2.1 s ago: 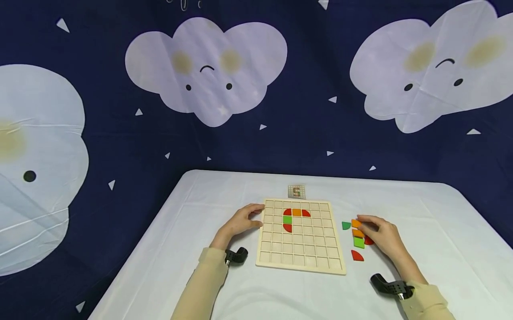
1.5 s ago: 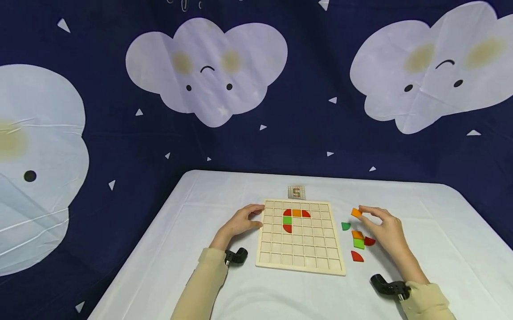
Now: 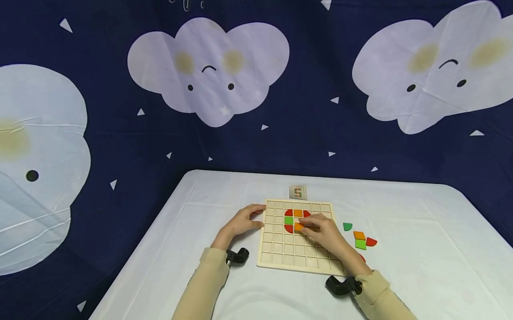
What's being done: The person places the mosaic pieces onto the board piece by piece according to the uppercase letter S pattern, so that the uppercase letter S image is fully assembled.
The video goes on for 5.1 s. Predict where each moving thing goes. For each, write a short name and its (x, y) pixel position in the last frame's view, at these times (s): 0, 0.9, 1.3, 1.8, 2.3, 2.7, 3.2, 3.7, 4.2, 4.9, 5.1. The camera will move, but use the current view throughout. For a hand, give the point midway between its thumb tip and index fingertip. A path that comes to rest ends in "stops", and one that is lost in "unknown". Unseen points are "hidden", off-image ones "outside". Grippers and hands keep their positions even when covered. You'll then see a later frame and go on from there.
dark green quarter-circle tile: (347, 227) (347, 227) (347, 227) (347, 227) (347, 225) (346, 225) (348, 224) (348, 224) (352, 214) (328, 213) (322, 214)
right hand: (301, 225) (306, 221) (339, 205) (360, 206) (350, 224) (349, 223) (349, 221) (348, 223) (352, 213) (327, 212) (321, 214)

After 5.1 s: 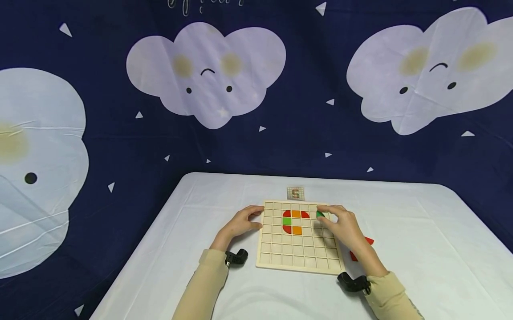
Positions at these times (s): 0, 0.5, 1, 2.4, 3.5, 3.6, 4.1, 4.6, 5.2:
dark green quarter-circle tile: (320, 214) (307, 223) (305, 230) stops
right hand: (319, 213) (306, 222) (303, 229) (320, 212) (363, 224) (363, 228) (363, 238) (363, 241) (365, 235)

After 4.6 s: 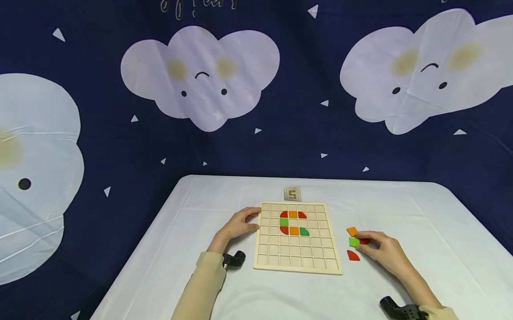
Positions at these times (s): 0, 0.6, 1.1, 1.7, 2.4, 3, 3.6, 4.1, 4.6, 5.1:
light green square tile: (354, 242) (356, 236) (345, 220) (312, 227) (305, 240) stops
right hand: (358, 240) (360, 234) (349, 220) (316, 227) (307, 240) (306, 239) (324, 225) (373, 225) (367, 236) (364, 239)

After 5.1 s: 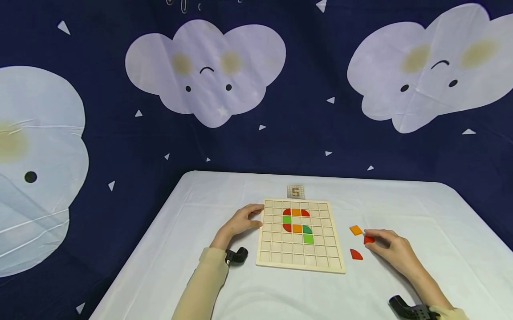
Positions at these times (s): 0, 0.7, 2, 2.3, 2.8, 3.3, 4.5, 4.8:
red quarter-circle tile: (369, 239) (357, 226) (308, 246) stops
right hand: (367, 239) (355, 225) (306, 246) (306, 247) (306, 246) (351, 214) (358, 229) (358, 228)

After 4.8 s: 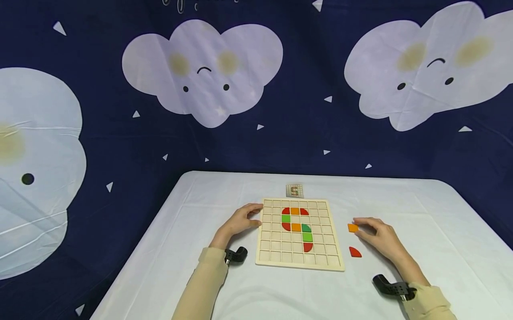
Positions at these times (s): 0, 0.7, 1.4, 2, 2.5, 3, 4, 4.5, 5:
orange square tile: (353, 228) (351, 227) (347, 217) (304, 226) (297, 244) stops
right hand: (357, 226) (354, 224) (350, 216) (307, 225) (297, 243) (297, 245) (338, 226) (351, 245) (351, 247)

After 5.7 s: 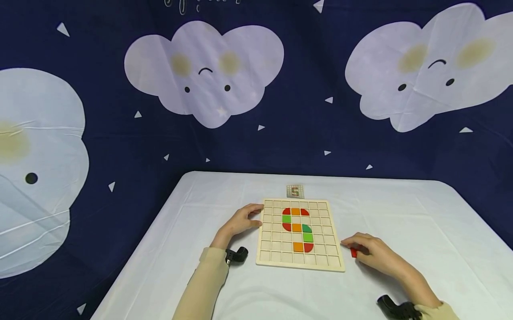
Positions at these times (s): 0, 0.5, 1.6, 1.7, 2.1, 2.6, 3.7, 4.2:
red quarter-circle tile: (354, 252) (355, 254) (347, 251) (348, 250) (350, 228) (308, 225) (287, 244) hidden
right hand: (350, 249) (354, 253) (348, 249) (349, 247) (352, 228) (309, 224) (286, 244) unknown

